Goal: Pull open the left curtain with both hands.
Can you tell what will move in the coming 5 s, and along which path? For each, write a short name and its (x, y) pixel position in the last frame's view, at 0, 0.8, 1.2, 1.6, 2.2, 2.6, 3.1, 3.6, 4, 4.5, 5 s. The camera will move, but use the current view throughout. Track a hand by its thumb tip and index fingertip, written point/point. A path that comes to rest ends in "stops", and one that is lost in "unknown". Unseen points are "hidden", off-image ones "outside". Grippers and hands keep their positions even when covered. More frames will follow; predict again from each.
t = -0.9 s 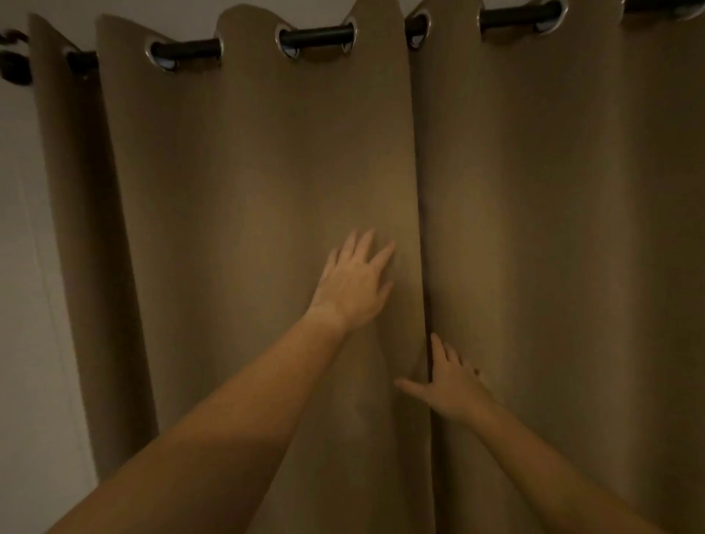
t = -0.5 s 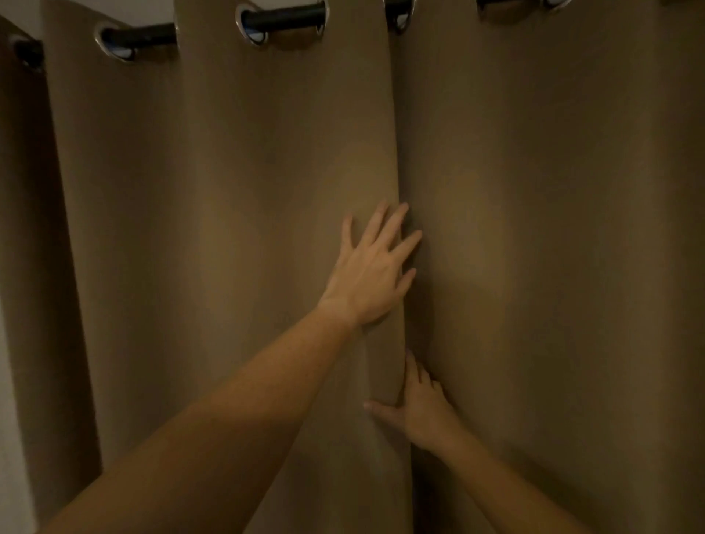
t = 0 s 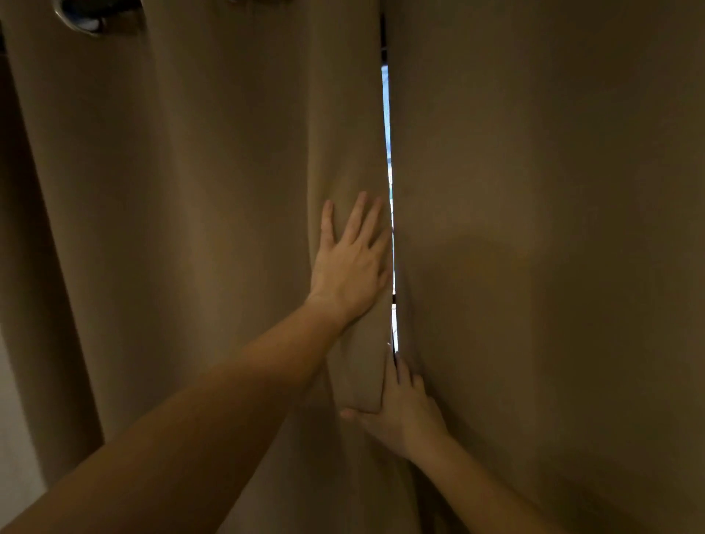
brown curtain panel: (215, 264) (168, 274) (138, 270) (104, 272) (65, 287) (45, 296) (40, 302) (64, 310) (93, 313) (103, 308) (103, 308)
left hand: (391, 262)/(389, 220) (290, 279)/(286, 231) (221, 279)/(220, 234) (154, 281)/(150, 238) (53, 294)/(56, 254) (16, 297)/(23, 258) (8, 299)/(15, 260) (42, 308)/(43, 268) (89, 303)/(87, 269) (186, 277)/(181, 243) (304, 262)/(300, 224)
right hand: (341, 408)/(389, 342) (249, 404)/(300, 332) (174, 402)/(230, 327) (99, 409)/(160, 332) outside/(66, 345) outside/(27, 351) outside/(20, 355) outside/(58, 362) (48, 428)/(109, 361) (158, 412)/(201, 349) (261, 399)/(290, 338)

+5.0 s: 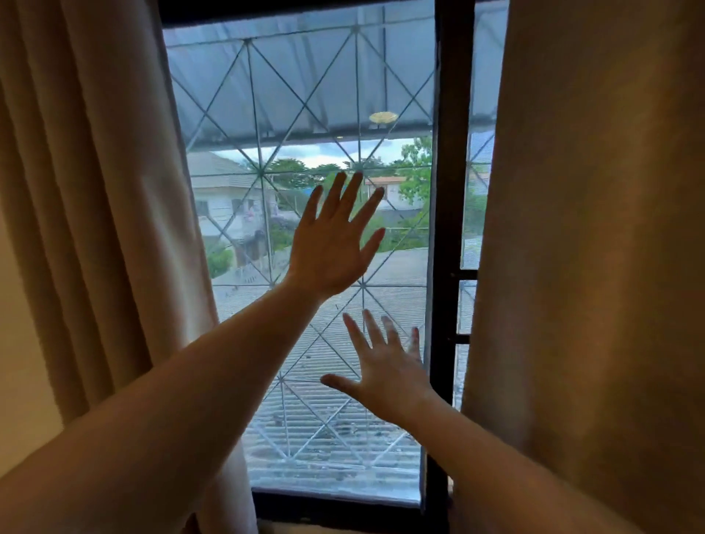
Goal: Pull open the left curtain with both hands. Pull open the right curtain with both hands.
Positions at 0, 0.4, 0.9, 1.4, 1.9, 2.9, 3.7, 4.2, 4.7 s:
brown curtain panel: (595, 264) (595, 264) outside outside outside outside outside outside outside
left hand: (383, 224)/(379, 181) (512, 213)/(504, 159) (606, 219)/(592, 162) (647, 210)/(629, 153) outside/(700, 148) outside outside outside outside
right hand: (323, 374)/(349, 309) (419, 371)/(436, 305) (501, 361)/(520, 299) (530, 341)/(552, 286) (600, 351)/(614, 290) outside outside outside outside

